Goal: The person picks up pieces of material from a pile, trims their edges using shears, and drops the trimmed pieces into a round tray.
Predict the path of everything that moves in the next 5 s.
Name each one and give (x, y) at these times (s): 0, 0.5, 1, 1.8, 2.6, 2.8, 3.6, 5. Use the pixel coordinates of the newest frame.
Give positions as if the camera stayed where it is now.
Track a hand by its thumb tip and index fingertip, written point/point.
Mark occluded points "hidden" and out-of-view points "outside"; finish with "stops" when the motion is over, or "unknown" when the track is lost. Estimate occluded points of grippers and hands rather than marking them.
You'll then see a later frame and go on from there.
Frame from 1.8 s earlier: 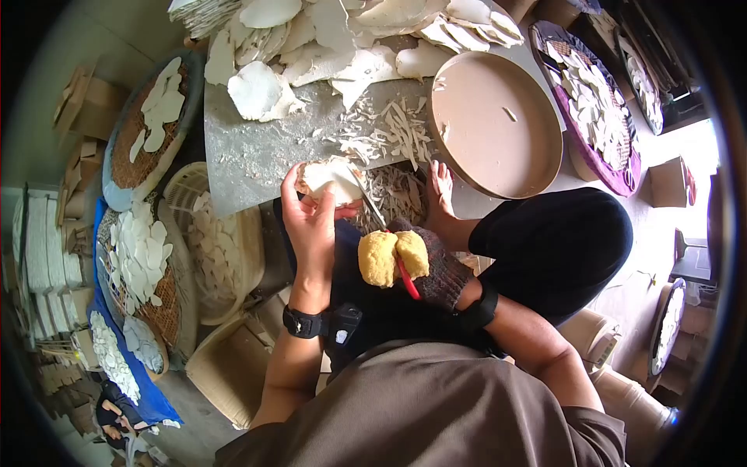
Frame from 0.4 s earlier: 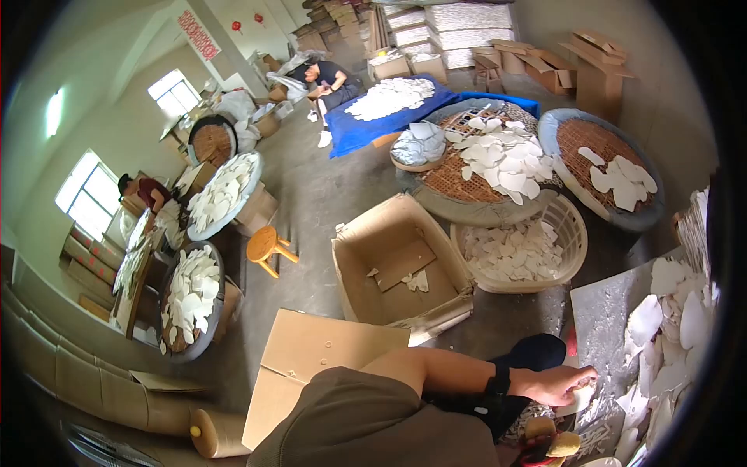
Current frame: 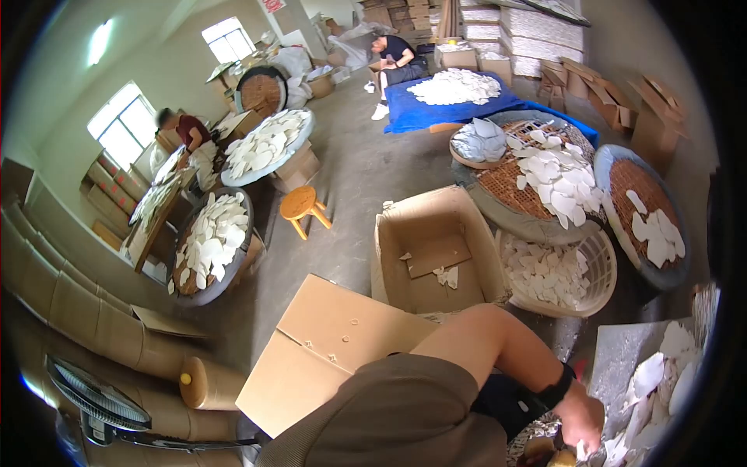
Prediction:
shears with yellow padded red handles: (563, 460) outside outside outside (538, 466) stops
left hand: (573, 449)/(579, 449) (572, 451)/(584, 448) (572, 448)/(578, 446) (587, 445)/(590, 439) (574, 449)/(590, 435) (577, 452)/(593, 438) (575, 453)/(584, 443) (579, 446)/(585, 440)
right hand: (554, 422)/(566, 417) (552, 424)/(564, 420) (550, 435)/(560, 432) (541, 457)/(549, 456) (530, 461)/(542, 461) (532, 461)/(542, 461) (529, 460)/(536, 459) (533, 465)/(540, 464)

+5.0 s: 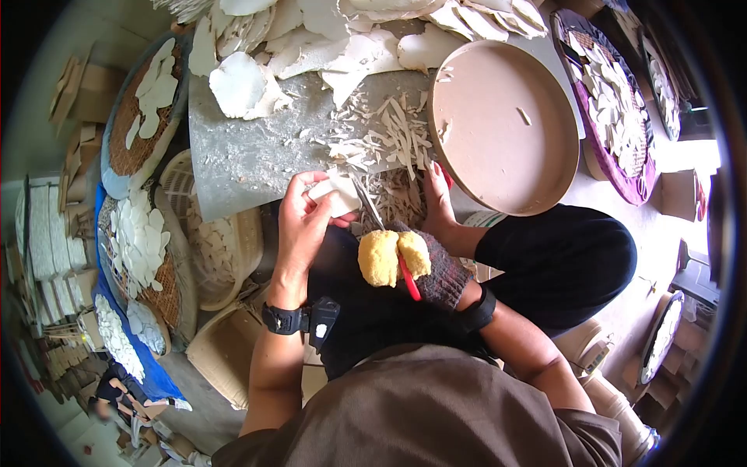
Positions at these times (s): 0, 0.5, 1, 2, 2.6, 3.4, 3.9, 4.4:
shears with yellow padded red handles: (389, 242) (396, 239) (405, 237) (389, 250) (382, 255) (406, 233) (403, 244) (400, 250)
small white slice with brown edge: (336, 195) (351, 186) (369, 187) hidden hidden hidden hidden hidden
large rounded white slice: (237, 84) (237, 84) (237, 84) (237, 84) (212, 112) (330, 184) (321, 187) (312, 188)
left hand: (335, 192)/(329, 175) (352, 189)/(340, 170) (368, 188)/(362, 170) (188, 167)/(173, 152) (208, 134)/(202, 124) (312, 200)/(296, 170) (307, 195)/(286, 162) (294, 194)/(283, 162)
right hand: (382, 267)/(383, 240) (392, 263)/(393, 240) (401, 262)/(404, 243) (387, 278)/(382, 252) (381, 277)/(378, 250) (396, 266)/(398, 230) (396, 276)/(396, 240) (395, 278)/(397, 250)

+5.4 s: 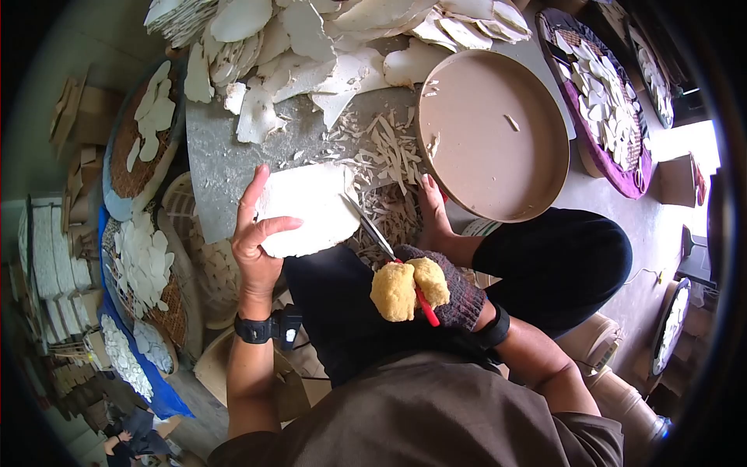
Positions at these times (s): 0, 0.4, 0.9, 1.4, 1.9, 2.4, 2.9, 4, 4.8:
shears with yellow padded red handles: (400, 267) (400, 251) (397, 254) (399, 255) (402, 246) (402, 250) (392, 256) (400, 250) (398, 255)
large rounded white slice: (308, 209) (316, 193) (318, 187) (325, 196) (347, 218) (334, 211) (324, 203) (349, 220) (330, 209)
left hand: (301, 224)/(301, 223) (306, 213)/(303, 202) (310, 209)/(291, 187) (318, 215)/(300, 192) (341, 236)/(314, 200) (335, 228)/(289, 195) (332, 219)/(283, 199) (350, 240)/(317, 189) (329, 221)/(295, 198)
right hand: (394, 306)/(386, 270) (394, 292)/(390, 245) (389, 287)/(390, 257) (392, 283)/(393, 257) (390, 271)/(391, 245) (394, 276)/(395, 252) (385, 287)/(387, 259) (394, 278)/(395, 253) (392, 282)/(398, 259)

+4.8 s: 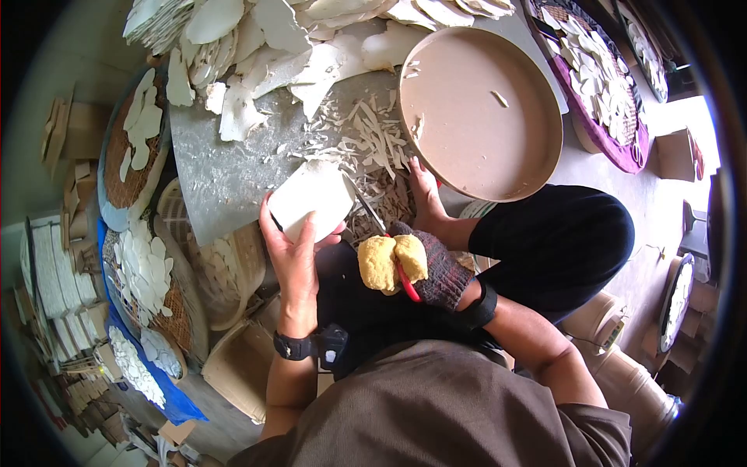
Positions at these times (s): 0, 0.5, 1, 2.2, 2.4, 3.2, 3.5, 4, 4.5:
shears with yellow padded red handles: (388, 243) (389, 246) (392, 240) (387, 243) (385, 242) (389, 243) (390, 243) (415, 222) (407, 227)
large rounded white slice: (312, 201) (309, 201) (323, 206) (309, 200) (313, 204) (328, 214) (329, 215) (327, 195) (321, 201)
left hand: (312, 213)/(278, 193) (305, 215)/(281, 191) (316, 220)/(289, 192) (305, 209)/(270, 185) (308, 209)/(277, 179) (320, 216)/(300, 177) (320, 217)/(300, 176) (302, 218)/(304, 216) (307, 210)/(273, 171)
right hand: (383, 271)/(388, 247) (385, 270)/(389, 250) (388, 264)/(394, 242) (385, 270)/(387, 249) (382, 266)/(385, 246) (383, 269)/(385, 249) (384, 275)/(383, 241) (411, 257)/(411, 222) (402, 269)/(395, 233)

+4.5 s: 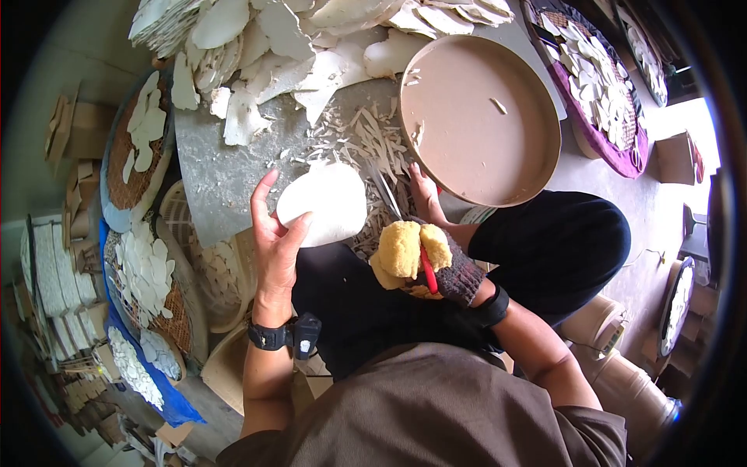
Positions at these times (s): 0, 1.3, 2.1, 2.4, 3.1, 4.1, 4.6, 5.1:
shears with yellow padded red handles: (406, 231) (376, 271) (383, 250) (378, 249) (324, 172) (365, 207) (375, 227) (378, 239)
irregular oblong white slice: (244, 117) (244, 117) (270, 159) (327, 182) (264, 107) (318, 184) (319, 192) (324, 204)
left hand: (309, 213)/(277, 175) (259, 153)/(253, 142) (251, 178)/(243, 162) (306, 200)/(292, 173) (236, 136)/(220, 105) (313, 187)/(306, 162) (308, 195)/(304, 174) (314, 202)/(318, 186)
right hand: (402, 271)/(394, 237) (371, 285)/(363, 270) (379, 270)/(374, 253) (374, 281)/(364, 242) (340, 251)/(317, 177) (365, 239)/(360, 212) (375, 251)/(372, 240) (379, 263)/(378, 249)

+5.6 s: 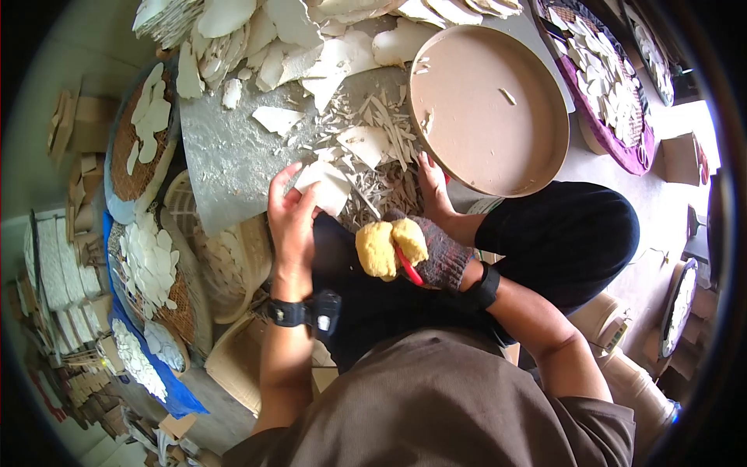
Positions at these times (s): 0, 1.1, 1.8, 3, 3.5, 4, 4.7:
shears with yellow padded red handles: (386, 231) (385, 228) (375, 248) (392, 219) (441, 215) (448, 205) (445, 205)
small angular white slice: (277, 120) (277, 120) (277, 120) (321, 141) (392, 144) (415, 142) (406, 146)
left hand: (314, 185)/(302, 166) (330, 187)/(322, 170) (184, 225)/(171, 210) (311, 152)/(309, 138) (384, 142)/(366, 125) (420, 138)/(399, 111) (408, 143)/(401, 126)
right hand: (383, 261)/(377, 232) (382, 256)/(375, 231) (375, 268)/(370, 241) (387, 249)/(380, 222) (420, 258)/(431, 216) (437, 223)/(443, 183) (435, 218)/(436, 181)

